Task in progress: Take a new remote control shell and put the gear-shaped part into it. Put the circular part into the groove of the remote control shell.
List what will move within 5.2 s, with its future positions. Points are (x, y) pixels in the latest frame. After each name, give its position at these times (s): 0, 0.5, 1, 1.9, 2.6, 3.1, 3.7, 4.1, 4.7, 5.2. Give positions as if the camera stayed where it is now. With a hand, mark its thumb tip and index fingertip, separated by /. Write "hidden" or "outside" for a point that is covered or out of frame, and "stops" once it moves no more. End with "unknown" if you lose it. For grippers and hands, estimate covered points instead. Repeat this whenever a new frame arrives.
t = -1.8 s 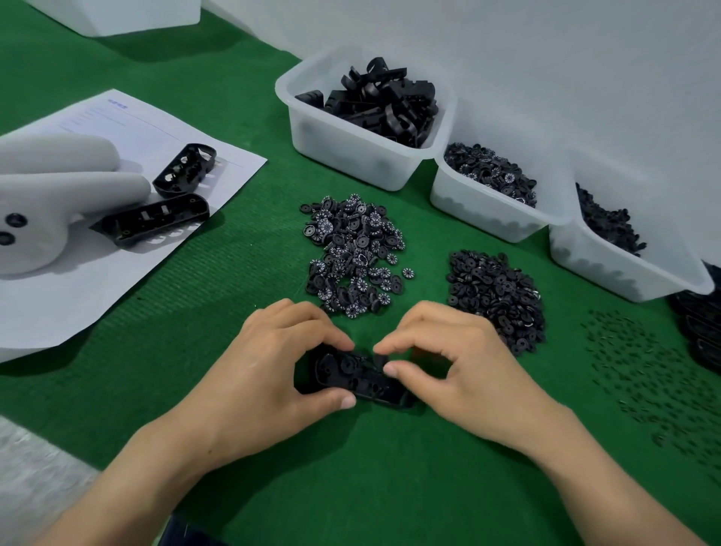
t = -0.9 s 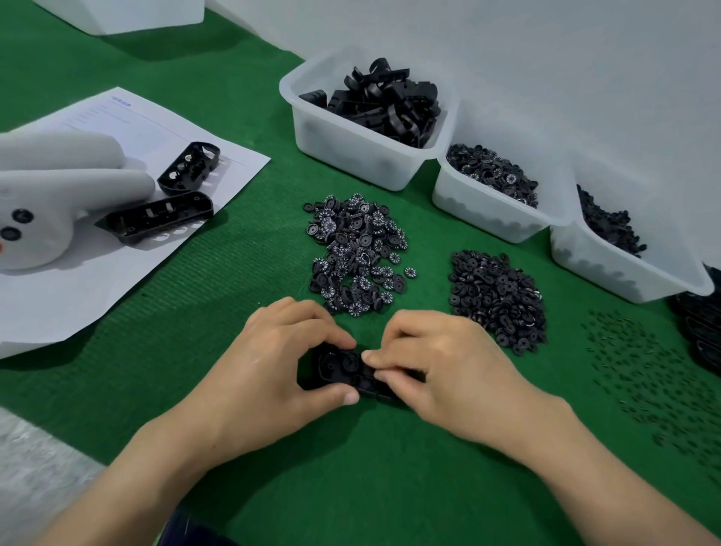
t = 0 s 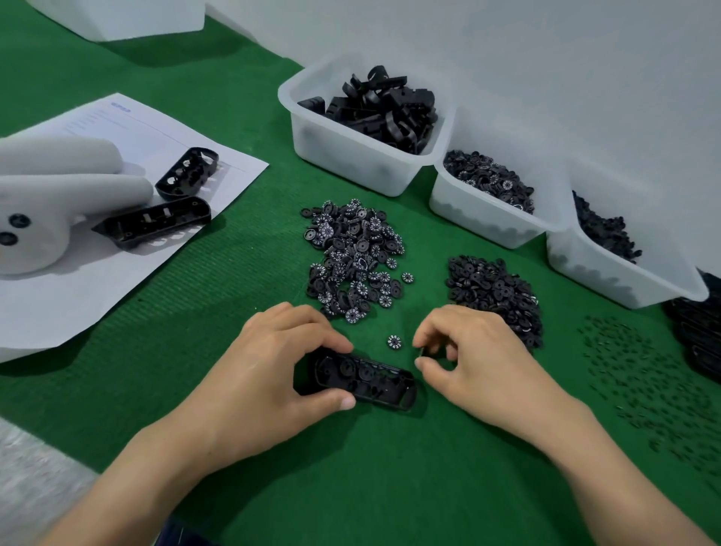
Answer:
black oblong remote shell: (363, 381) (364, 381) (361, 379) (446, 411) (497, 432) stops
black gear wheel with white markings: (366, 374) (366, 374) (366, 374) (450, 403) (496, 426) (496, 426) (496, 426) (496, 426) (496, 426) hidden
black gear wheel with white markings: (426, 352) (416, 351) (384, 377) (467, 410) (514, 435) stops
small black round disc: hidden hidden hidden hidden (516, 381) (481, 415) (480, 416) stops
small black round disc: hidden hidden hidden hidden hidden hidden hidden (508, 347) (505, 387) (502, 427)
left hand: (364, 402)/(359, 352) (369, 405)/(359, 353) (364, 402)/(360, 352) (458, 433)/(449, 370) (502, 466)/(480, 399) (490, 463)/(472, 403) (496, 463)/(474, 403) stops
right hand: (411, 359)/(410, 348) (413, 358)/(409, 351) (385, 382)/(378, 376) (532, 351)/(529, 342) (500, 385)/(505, 384) (480, 417)/(469, 406) (483, 421)/(470, 408) (504, 351)/(496, 333) (497, 386)/(486, 377) (502, 434)/(488, 419)

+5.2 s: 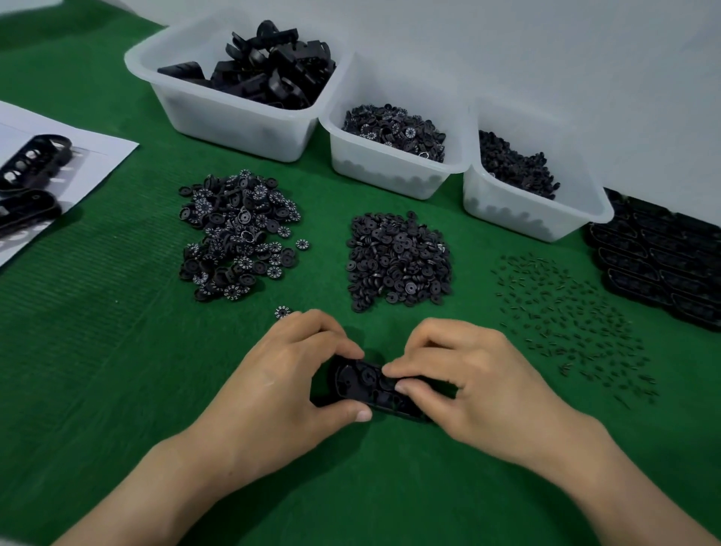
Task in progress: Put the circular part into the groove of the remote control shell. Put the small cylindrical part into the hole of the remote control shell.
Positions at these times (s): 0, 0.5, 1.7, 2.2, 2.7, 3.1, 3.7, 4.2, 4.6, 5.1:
black oblong remote shell: (383, 391) (385, 389) (385, 389) (491, 430) (625, 450) (628, 446) (612, 442) stops
small black round disc: (370, 377) (370, 377) (370, 377) (470, 414) (600, 435) (600, 431) hidden hidden hidden hidden
small black round disc: (390, 381) (387, 382) (387, 382) (487, 420) (610, 441) (604, 438) stops
small black round disc: hidden (395, 297) (405, 386) (505, 427) (629, 449) stops
tiny dark cylindrical pin: hidden hidden hidden hidden hidden (623, 406) (576, 426) stops
left hand: (376, 418)/(370, 358) (378, 418)/(372, 356) (381, 420)/(371, 360) (490, 458)/(477, 394) (623, 475)/(592, 417) (636, 476)/(584, 418) (612, 474)/(581, 421) stops
right hand: (394, 387)/(380, 374) (392, 301)/(381, 281) (404, 394)/(394, 382) (618, 366)/(621, 353) (638, 407)/(641, 407) (628, 407)/(630, 415) (595, 424)/(587, 427) (596, 431)/(590, 433) (594, 430)/(587, 433) (602, 436)/(581, 432)

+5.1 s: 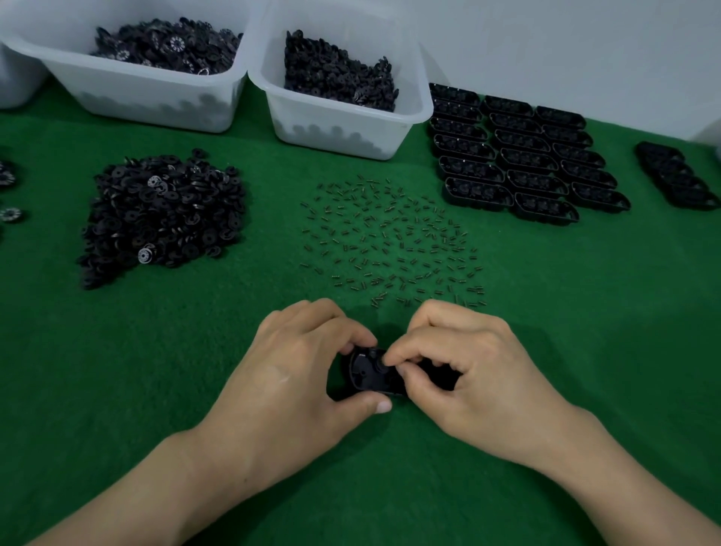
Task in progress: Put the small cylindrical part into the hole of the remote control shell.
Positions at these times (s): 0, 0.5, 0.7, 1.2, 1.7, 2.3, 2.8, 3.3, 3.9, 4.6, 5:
black oblong remote shell: (397, 374) (402, 376) (401, 376) (405, 381) (405, 381) (405, 381) (403, 383) (405, 384) (405, 385) (411, 395) (411, 395)
tiny dark cylindrical pin: hidden hidden (377, 316) (386, 316) (400, 302) (418, 302) (404, 368) (405, 372) (403, 372) (405, 376) (406, 378)
tiny dark cylindrical pin: hidden hidden hidden hidden (396, 301) (405, 297) (361, 358) (362, 357) (362, 356) (432, 336) (446, 362)
left hand: (399, 408)/(381, 351) (396, 409)/(379, 349) (398, 410)/(382, 350) (415, 416)/(382, 346) (412, 309)/(404, 313) (415, 306)/(405, 317) (365, 364)/(365, 371) (363, 363)/(362, 372) (363, 363)/(361, 372) (440, 346)/(440, 349) (414, 428)/(402, 333)
right hand: (400, 367)/(379, 368) (364, 303)/(371, 309) (377, 318)/(374, 317) (384, 316)/(384, 322) (396, 307)/(394, 301) (424, 309)/(417, 306) (410, 364)/(403, 361) (410, 367)/(405, 366) (405, 370)/(402, 366) (424, 346)/(432, 334) (447, 368)/(445, 370)

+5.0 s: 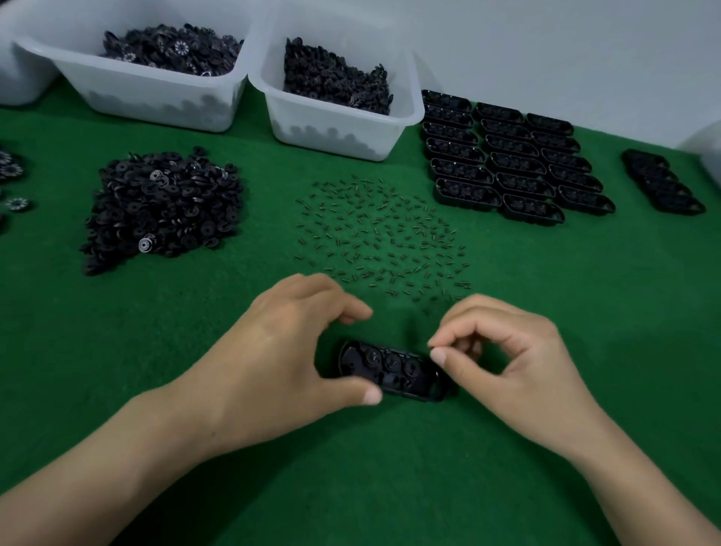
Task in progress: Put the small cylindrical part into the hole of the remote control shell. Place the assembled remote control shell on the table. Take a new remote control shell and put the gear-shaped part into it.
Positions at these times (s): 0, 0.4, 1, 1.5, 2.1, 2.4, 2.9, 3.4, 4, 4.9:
black oblong remote shell: (392, 370) (390, 370) (392, 372) (424, 348) (617, 245) (610, 229) (617, 222) (664, 196) hidden hidden
tiny dark cylindrical pin: (373, 357) (373, 357) (373, 357) (389, 333) hidden hidden hidden hidden hidden hidden
tiny dark cylindrical pin: (392, 361) (392, 361) (392, 361) (413, 338) hidden hidden hidden hidden hidden hidden
tiny dark cylindrical pin: (430, 348) (414, 365) (412, 366) (431, 342) hidden hidden hidden hidden hidden hidden
left hand: (395, 402)/(388, 319) (371, 394)/(371, 340) (382, 395)/(370, 344) (386, 372)/(390, 313) (590, 195)/(574, 226) (585, 200)/(577, 223) (584, 198)/(576, 219) (267, 251)/(303, 260) outside outside
right hand: (431, 353)/(429, 355) (418, 366)/(418, 369) (437, 362)/(410, 365) (429, 374)/(436, 367) (623, 265)/(625, 263) (616, 245)/(617, 244) (623, 243)/(627, 223) (402, 294)/(393, 286) outside outside

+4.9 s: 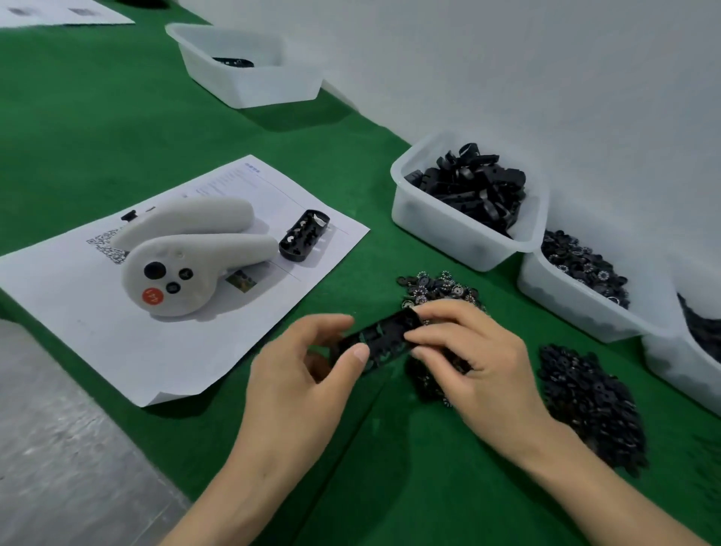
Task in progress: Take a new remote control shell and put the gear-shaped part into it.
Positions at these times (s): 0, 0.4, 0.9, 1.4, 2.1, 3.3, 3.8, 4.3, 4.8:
black oblong remote shell: (377, 341) (423, 364) (423, 378) (452, 419) (463, 487) (456, 486) (467, 490) stops
black gear wheel with white markings: hidden hidden hidden hidden (486, 419) (427, 459) stops
black gear wheel with white markings: hidden hidden hidden hidden hidden hidden (450, 408) (458, 422) (455, 465)
left hand: (374, 347)/(357, 318) (426, 394)/(405, 376) (418, 386)/(417, 361) (487, 470)/(441, 395) (436, 521)/(419, 454) (436, 513)/(430, 444) stops
right hand: (413, 345)/(408, 335) (423, 347)/(440, 321) (429, 436)/(429, 384) (457, 445)/(446, 452) (492, 420)/(483, 412) (430, 467)/(424, 457) (451, 416)/(455, 418) (456, 412)/(459, 431) (455, 469)/(448, 457)

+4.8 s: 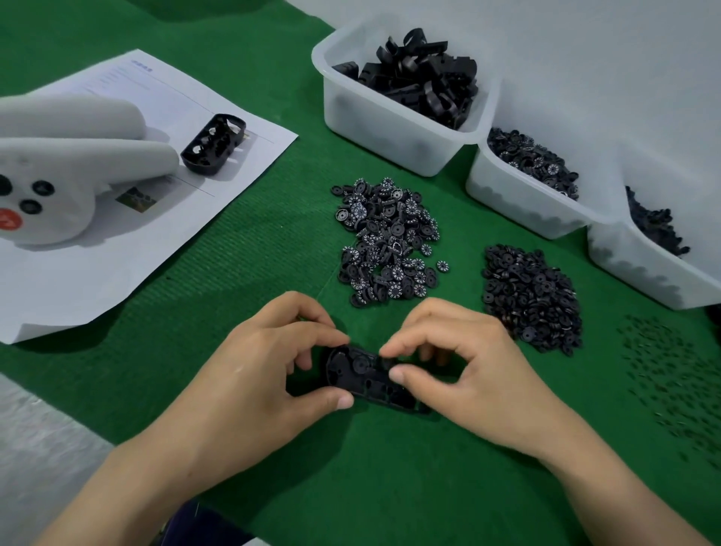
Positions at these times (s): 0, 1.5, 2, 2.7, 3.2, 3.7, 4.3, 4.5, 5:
black oblong remote shell: (379, 379) (382, 382) (380, 382) (383, 383) (385, 385) (384, 384) (393, 387) (436, 396) (520, 451)
black gear wheel with white markings: (362, 365) (362, 365) (362, 365) (362, 365) (362, 365) (362, 365) (362, 365) (409, 375) (486, 428)
black gear wheel with white markings: (388, 362) (383, 371) (383, 371) (383, 371) (383, 371) (383, 371) (383, 371) (428, 383) (506, 440)
black gear wheel with white markings: hidden (399, 330) (404, 376) (403, 377) (429, 333) (402, 378) (410, 382) (458, 396) (543, 455)
left hand: (360, 408)/(363, 349) (361, 412)/(366, 350) (362, 410)/(364, 353) (364, 412)/(363, 352) (364, 411)/(364, 349) (364, 412)/(362, 352) (374, 415)/(373, 350) (428, 424)/(420, 352) (508, 473)/(491, 412)
right hand: (389, 367)/(381, 357) (398, 337)/(403, 332) (410, 378)/(410, 371) (408, 379)/(405, 373) (427, 341)/(415, 331) (402, 380)/(388, 367) (431, 385)/(409, 376) (495, 390)/(485, 378) (530, 341)/(492, 304)

